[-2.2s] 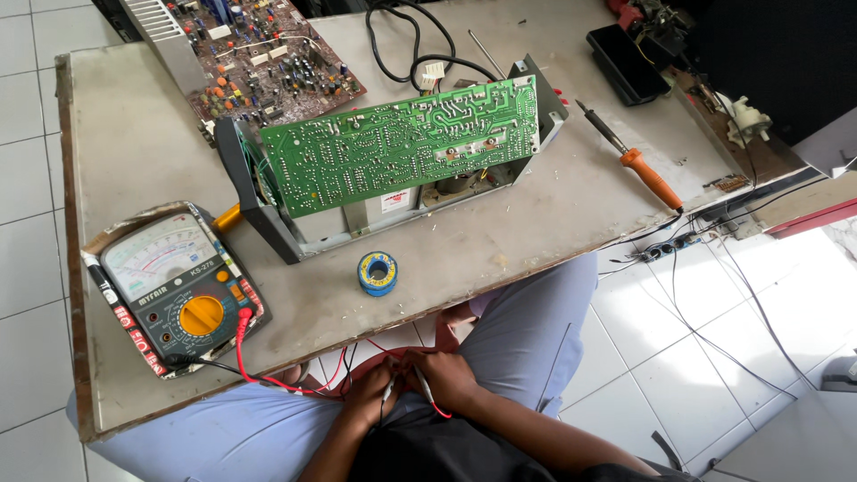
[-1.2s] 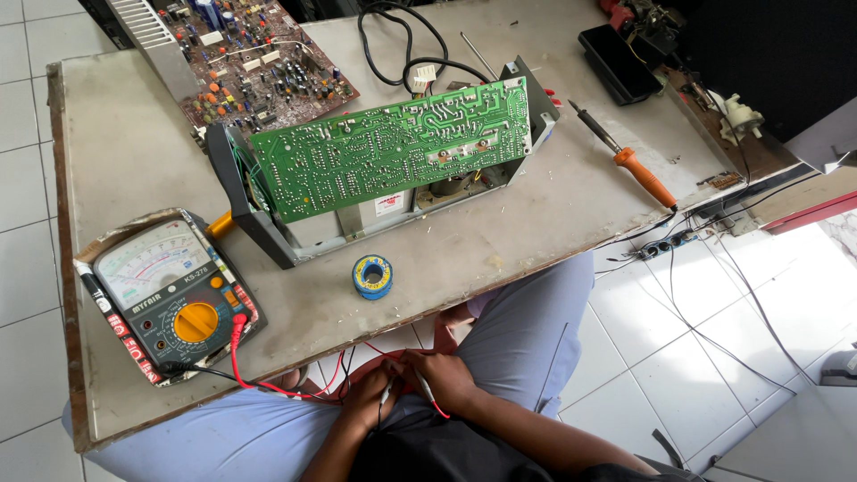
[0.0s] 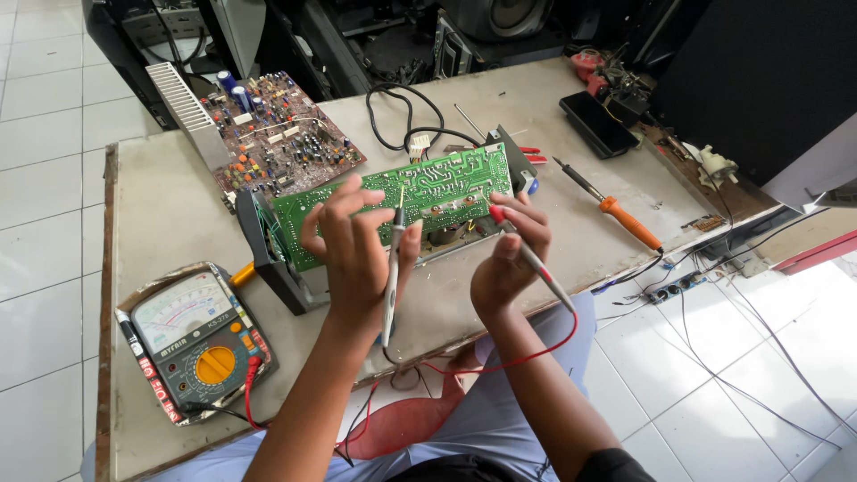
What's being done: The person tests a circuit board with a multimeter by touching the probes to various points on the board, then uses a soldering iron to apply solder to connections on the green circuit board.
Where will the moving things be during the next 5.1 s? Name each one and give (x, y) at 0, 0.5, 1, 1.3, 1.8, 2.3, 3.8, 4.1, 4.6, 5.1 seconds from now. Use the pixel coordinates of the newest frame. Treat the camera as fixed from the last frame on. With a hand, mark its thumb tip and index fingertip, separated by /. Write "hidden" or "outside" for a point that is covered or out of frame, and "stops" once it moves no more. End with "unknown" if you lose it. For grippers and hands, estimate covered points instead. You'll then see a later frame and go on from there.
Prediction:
gray multimeter probe with black lead: (392, 278) (408, 249) stops
gray and red multimeter probe: (530, 256) (490, 236) (486, 236) (486, 235) (488, 236) (487, 237) (492, 237) stops
left hand: (418, 239)/(389, 223) (442, 199)/(412, 195) (441, 196)/(415, 192) (441, 196)/(416, 191) (440, 197)/(420, 186) (439, 197)/(421, 186) (443, 196)/(423, 187) (445, 197)/(425, 186) (441, 195)/(424, 188) (447, 200)/(424, 189)
right hand: (511, 237)/(504, 209) (463, 215)/(460, 197) (454, 214)/(456, 195) (452, 213)/(454, 194) (458, 213)/(460, 193) (454, 212)/(457, 194) (466, 211)/(467, 193) stops

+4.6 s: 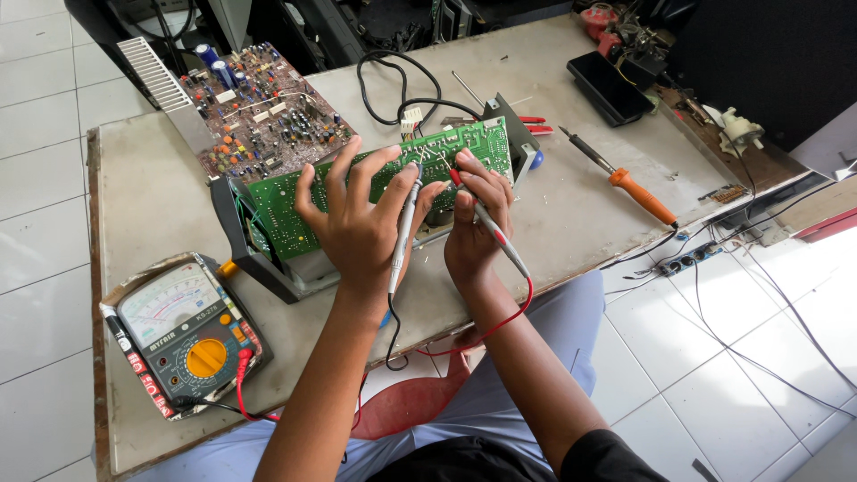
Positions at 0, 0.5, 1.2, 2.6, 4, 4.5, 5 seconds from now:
gray multimeter probe with black lead: (403, 234) (402, 236) (402, 237) (405, 220) (418, 212) (417, 211) (419, 220)
gray and red multimeter probe: (490, 225) (493, 224) (492, 225) (497, 222) (496, 209) (487, 202) (493, 213)
left hand: (431, 180)/(413, 173) (439, 185)/(413, 174) (439, 187)/(413, 175) (439, 171)/(418, 165) (449, 169)/(429, 164) stops
right hand: (459, 195)/(459, 176) (461, 196)/(460, 177) (459, 194)/(460, 177) (475, 196)/(474, 190) (472, 187)/(475, 179) (461, 181)/(463, 171) (468, 188)/(464, 174)

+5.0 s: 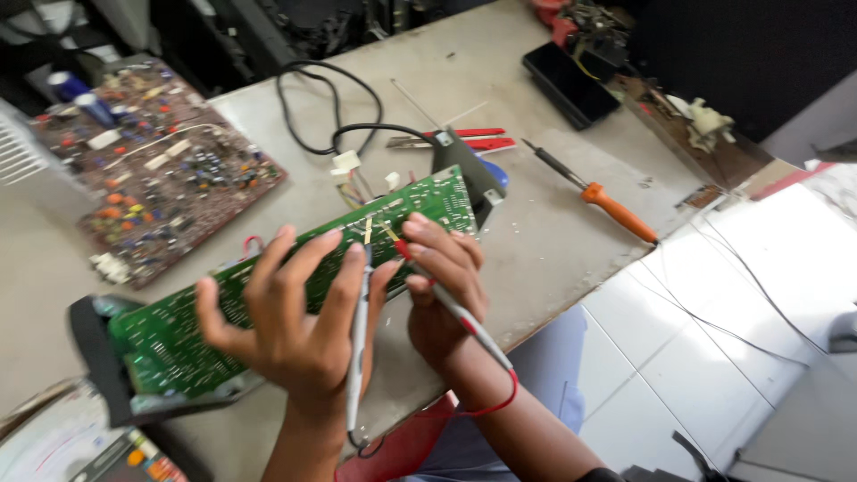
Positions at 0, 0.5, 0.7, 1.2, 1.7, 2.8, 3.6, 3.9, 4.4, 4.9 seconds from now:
gray multimeter probe with black lead: (359, 337) (355, 354) (360, 358) (360, 346) (359, 346) (359, 344) (375, 363) (377, 354) (376, 346) (376, 344)
gray and red multimeter probe: (455, 308) (468, 317) (468, 323) (469, 317) (474, 320) (475, 321) (481, 324) (482, 327) (479, 321) (472, 311)
left hand: (389, 260)/(362, 255) (389, 274)/(363, 276) (399, 278)/(368, 278) (395, 266)/(369, 269) (393, 265)/(369, 266) (393, 265)/(370, 268) (417, 285)/(383, 275) (425, 283)/(388, 266) (421, 273)/(380, 254) (411, 266)/(378, 252)
right hand: (419, 282)/(412, 254) (440, 293)/(433, 263) (435, 297)/(428, 268) (439, 289)/(430, 263) (444, 281)/(439, 264) (441, 285)/(439, 264) (451, 295)/(446, 264) (450, 297)/(446, 264) (438, 290)/(436, 256) (426, 277)/(430, 250)

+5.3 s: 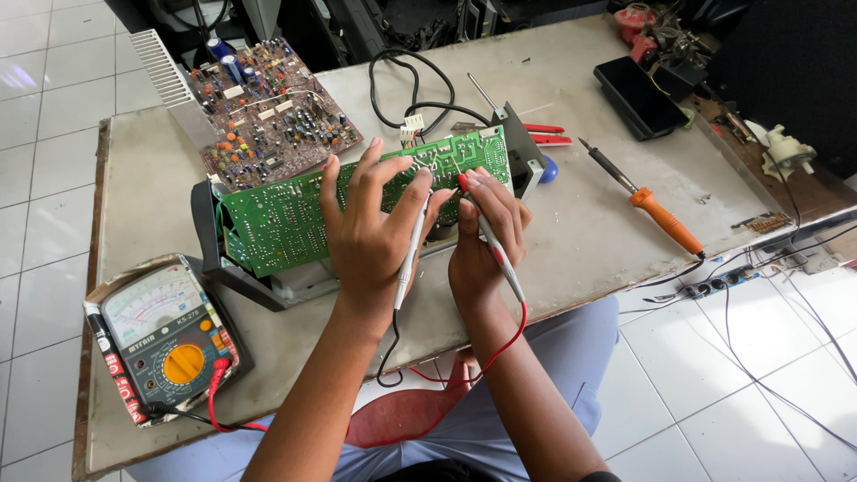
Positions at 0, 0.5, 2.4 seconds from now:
gray and red multimeter probe: (494, 241) (492, 241) (458, 473)
left hand: (450, 188)/(427, 174) (451, 188)/(427, 173) (384, 423)/(414, 398)
right hand: (460, 200)/(467, 183) (459, 201)/(467, 183) (443, 469)/(452, 458)

